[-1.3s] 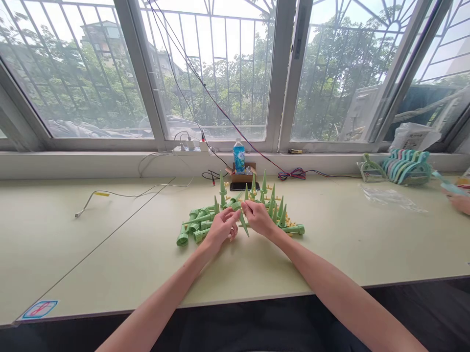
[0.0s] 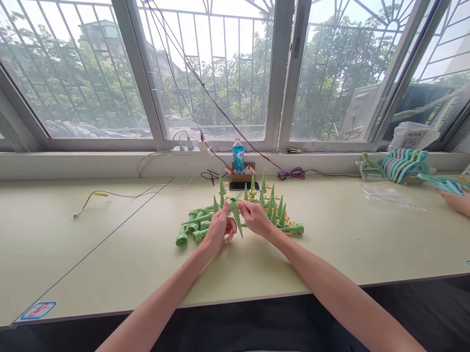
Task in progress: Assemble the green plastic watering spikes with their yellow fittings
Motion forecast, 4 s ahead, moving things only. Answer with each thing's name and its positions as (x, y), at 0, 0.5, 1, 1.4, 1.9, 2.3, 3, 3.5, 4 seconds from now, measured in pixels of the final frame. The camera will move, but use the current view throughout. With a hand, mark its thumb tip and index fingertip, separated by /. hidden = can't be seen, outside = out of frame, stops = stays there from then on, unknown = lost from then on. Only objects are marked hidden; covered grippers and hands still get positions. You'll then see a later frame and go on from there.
left hand: (231, 202)/(233, 216) (233, 204)/(235, 215) (232, 203)/(235, 214) (234, 204)/(237, 212) (235, 204)/(240, 211) (236, 206)/(242, 207) (238, 208)/(240, 203) (239, 208)/(234, 199) (241, 210)/(234, 200)
right hand: (239, 204)/(247, 215) (241, 204)/(249, 214) (240, 204)/(248, 215) (241, 203)/(249, 214) (242, 202)/(247, 214) (240, 203)/(238, 214) (241, 203)/(248, 215) stops

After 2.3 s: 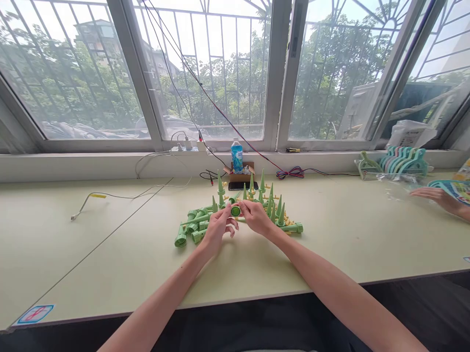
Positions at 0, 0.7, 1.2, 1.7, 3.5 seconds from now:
left hand: (235, 206)/(241, 207) (237, 208)/(239, 203) (238, 208)/(233, 199) stops
right hand: (239, 203)/(237, 214) (240, 203)/(247, 215) stops

